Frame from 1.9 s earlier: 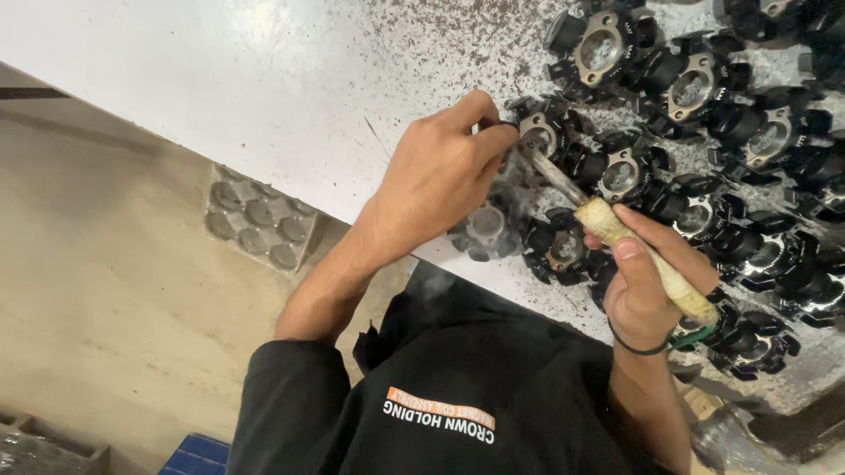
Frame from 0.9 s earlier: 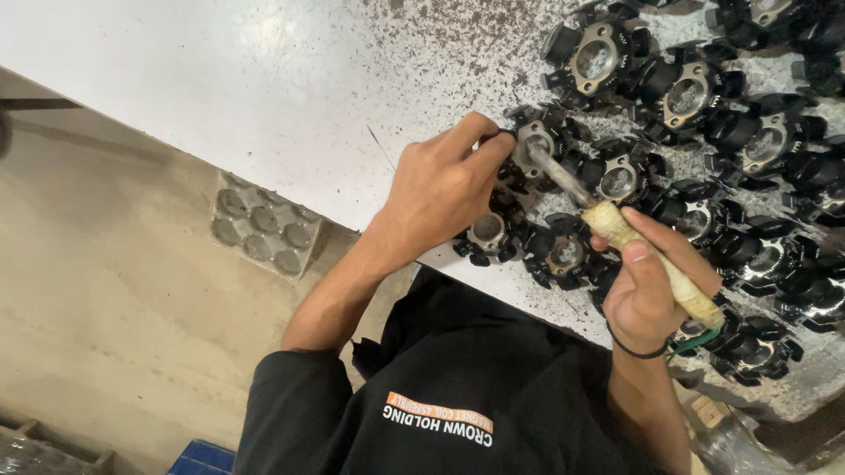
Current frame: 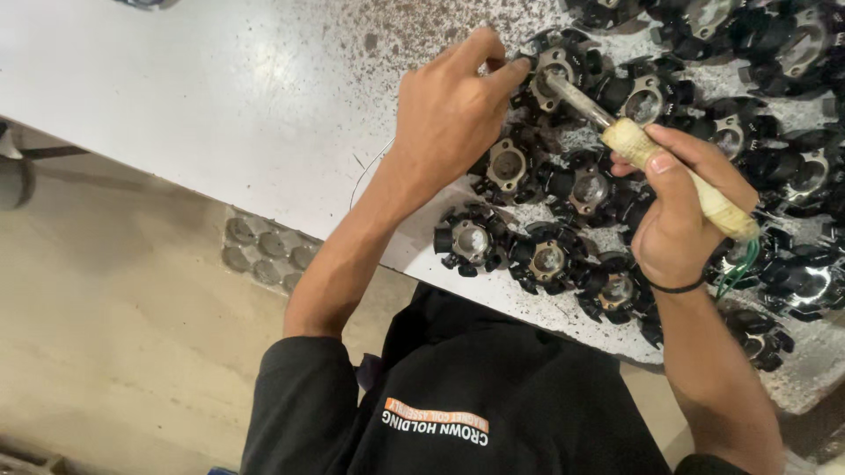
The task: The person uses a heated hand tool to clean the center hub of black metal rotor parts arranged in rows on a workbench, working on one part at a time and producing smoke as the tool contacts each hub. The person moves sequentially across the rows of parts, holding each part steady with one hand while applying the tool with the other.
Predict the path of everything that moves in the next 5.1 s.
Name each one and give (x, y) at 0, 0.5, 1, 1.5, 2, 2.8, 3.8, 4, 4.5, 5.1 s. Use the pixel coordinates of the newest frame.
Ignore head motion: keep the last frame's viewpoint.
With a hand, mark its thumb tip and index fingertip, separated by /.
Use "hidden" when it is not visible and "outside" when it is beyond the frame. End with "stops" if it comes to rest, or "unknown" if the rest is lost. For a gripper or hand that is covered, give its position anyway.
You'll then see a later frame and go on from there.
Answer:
soldering iron with cream taped handle: (644, 153) (642, 158) (637, 161) (640, 159) (643, 160) (723, 53) (697, 57) (699, 55) (693, 54) (702, 52)
thin solder wire: (363, 177) hidden hidden hidden hidden (397, 240) (393, 199) (392, 203) (393, 197) (400, 193)
left hand: (500, 83)/(525, 63) (508, 78)/(523, 68) (522, 91)/(530, 75) (514, 92)/(515, 84) (510, 96)/(522, 76) (552, 9)/outside outside outside outside outside
right hand: (664, 158)/(652, 142) (662, 160)/(649, 143) (651, 166)/(641, 151) (663, 165)/(656, 147) (666, 164)/(654, 148) (742, 56)/(730, 33) (722, 57)/(703, 45) (725, 52)/(706, 36) (714, 51)/(704, 28) (724, 54)/(711, 32)

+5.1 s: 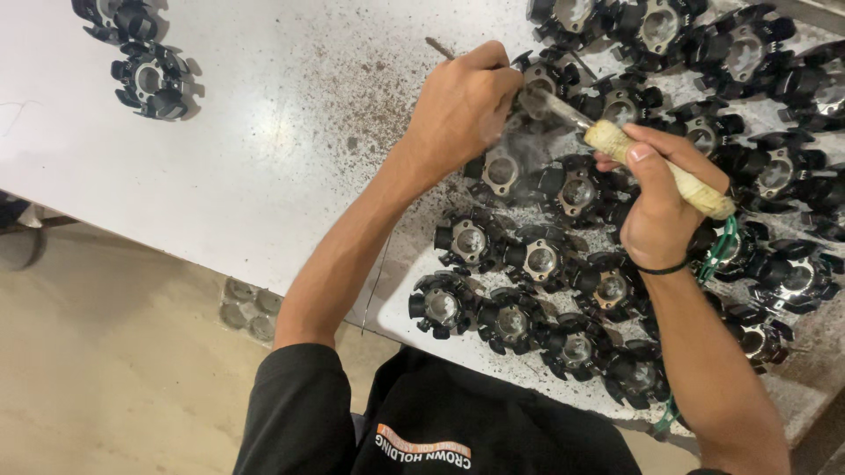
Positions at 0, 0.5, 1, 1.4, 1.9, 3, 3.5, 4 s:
soldering iron with cream taped handle: (625, 149) (622, 150) (653, 56) (650, 70) (654, 69) (654, 67) (660, 66) (737, 93)
thin solder wire: (382, 264) (376, 264) (396, 231) (410, 206) (417, 202) (419, 197) (418, 200) (435, 172)
right hand: (641, 151)/(630, 134) (651, 148)/(638, 132) (665, 51)/(655, 32) (666, 67)/(656, 50) (675, 62)/(661, 48) (674, 64)/(664, 45) (694, 56)/(685, 38) (761, 99)/(752, 82)

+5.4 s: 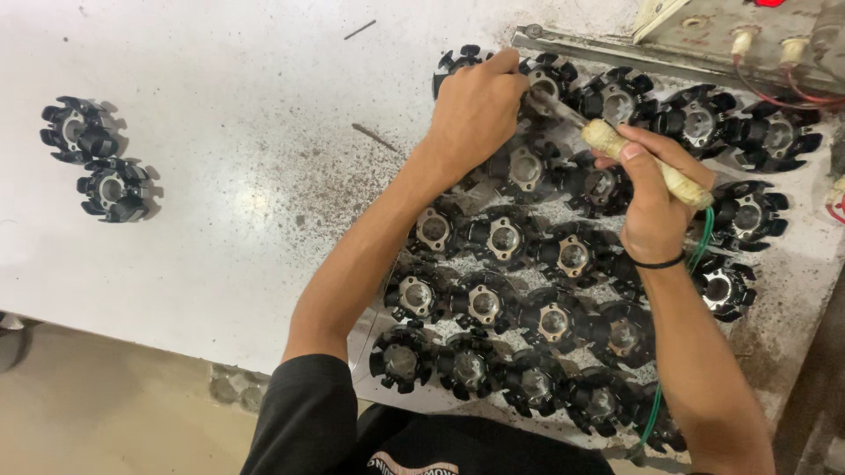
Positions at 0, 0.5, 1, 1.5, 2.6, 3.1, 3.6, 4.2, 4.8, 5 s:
soldering iron with cream taped handle: (615, 146) (671, 139) (598, 227) (598, 226) (675, 239) (582, 305) (577, 306) (581, 303) (619, 346) (558, 374)
thin solder wire: (389, 277) (378, 294) (343, 351) (352, 344) (339, 363) hidden hidden hidden hidden (338, 376)
left hand: (509, 91)/(513, 94) (512, 91)/(512, 82) (487, 166)/(500, 158) (491, 175)/(501, 170) (487, 187)/(493, 174) (471, 243)/(484, 233) (475, 252)/(487, 239) (477, 249)/(483, 239) (467, 283)/(469, 273) (455, 321)/(467, 305)
right hand: (636, 147)/(626, 130) (697, 146)/(682, 127) (613, 230)/(606, 211) (613, 230)/(602, 211) (699, 255)/(684, 235) (592, 308)/(587, 288) (591, 314)/(582, 298) (597, 317)/(591, 297) (643, 368)/(640, 348) (571, 386)/(571, 361)

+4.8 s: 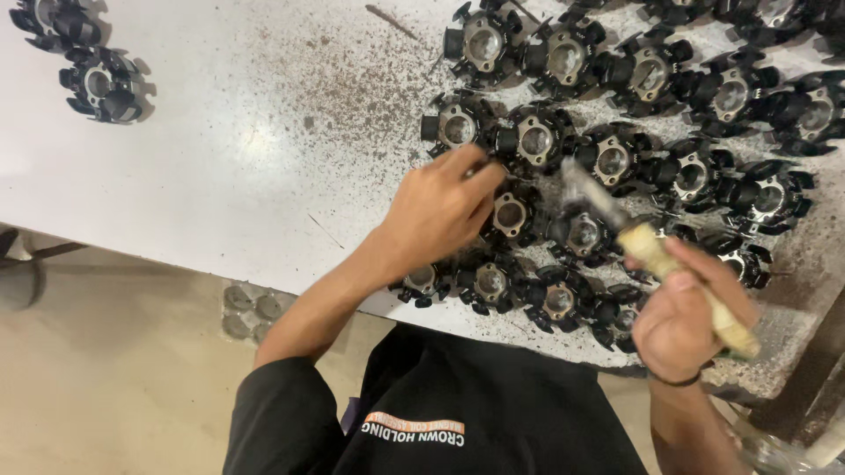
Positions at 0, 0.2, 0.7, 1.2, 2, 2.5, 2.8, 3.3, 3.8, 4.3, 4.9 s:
soldering iron with cream taped handle: (654, 257) (579, 294) (581, 284) (586, 281) (583, 286) (668, 303) (572, 345) (566, 343) (566, 347) (564, 352) (559, 353)
thin solder wire: hidden (352, 290) (365, 288) (364, 292) (365, 293) (331, 317) (348, 312) (353, 307) (356, 313) stops
left hand: (489, 196)/(492, 183) (475, 236)/(489, 218) (488, 228)/(489, 218) (481, 237)/(493, 218) (485, 232)/(493, 219) (467, 251)/(471, 238) (453, 296)/(465, 284) (458, 298)/(470, 282) stops
right hand: (678, 279)/(677, 258) (593, 305)/(594, 281) (593, 293)/(592, 270) (602, 289)/(593, 267) (598, 301)/(597, 275) (680, 330)/(671, 301) (595, 368)/(587, 337) (593, 361)/(576, 336) (590, 362)/(576, 335) (583, 370)/(575, 340) (577, 375)/(570, 345)

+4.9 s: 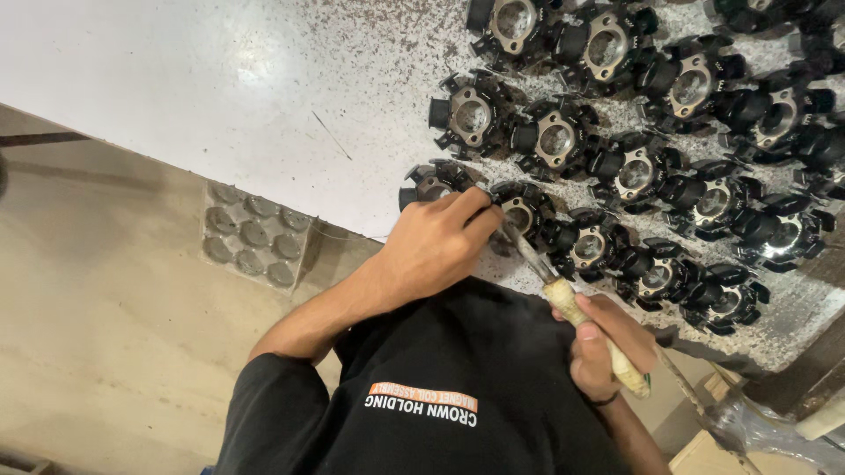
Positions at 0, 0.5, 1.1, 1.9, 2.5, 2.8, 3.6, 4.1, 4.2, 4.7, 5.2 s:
soldering iron with cream taped handle: (570, 305) (666, 330) (618, 338) (611, 348) (613, 346) (719, 335) (658, 284) (663, 275) (662, 274) (661, 274) (652, 275)
thin solder wire: (362, 237) (400, 243) (419, 250) (422, 252) (423, 254) hidden hidden hidden hidden hidden hidden
left hand: (473, 238)/(491, 216) (525, 263)/(561, 249) (540, 263)/(554, 248) (530, 266)/(556, 246) (533, 262)/(562, 241) (551, 263)/(594, 245) (579, 194)/(589, 181) (578, 189)/(587, 178) (575, 189)/(586, 179) (572, 189)/(587, 178) (581, 190)/(589, 179)
right hand: (587, 329)/(582, 298) (687, 359)/(680, 336) (630, 353)/(628, 332) (625, 359)/(626, 339) (625, 360)/(630, 342) (725, 353)/(738, 338) (672, 297)/(680, 282) (684, 290)/(677, 275) (685, 289)/(678, 274) (677, 286)/(672, 272) (672, 291)/(678, 273)

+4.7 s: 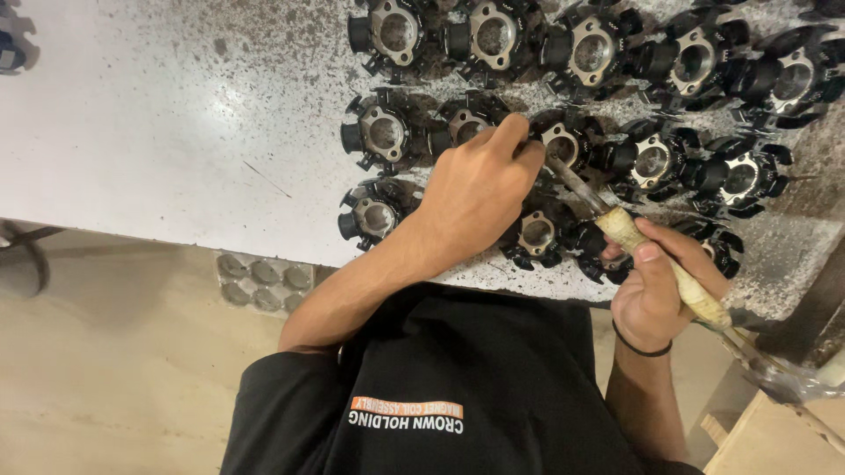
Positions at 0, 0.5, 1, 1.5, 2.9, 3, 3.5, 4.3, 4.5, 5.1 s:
soldering iron with cream taped handle: (631, 239) (623, 242) (621, 240) (686, 136) (671, 135) (670, 134) (664, 139) (664, 137) (771, 122) (717, 16)
thin solder wire: hidden hidden hidden hidden (390, 255) (390, 255) (392, 252) (399, 239) (403, 217) (415, 142)
left hand: (513, 175)/(523, 161) (522, 174)/(526, 161) (523, 169)/(530, 152) (592, 48)/(662, 0) (540, 56)/(540, 53) (540, 58)/(538, 56) (538, 53)/(546, 45) (545, 55)/(556, 39) (538, 46)/(561, 21) outside
right hand: (649, 249)/(643, 235) (646, 254)/(649, 235) (638, 253)/(641, 236) (693, 127)/(693, 112) (691, 136)/(686, 130) (689, 137)/(683, 128) (674, 144)/(671, 130) (675, 136)/(675, 125) (790, 133)/(800, 106) (733, 10)/(725, 1)

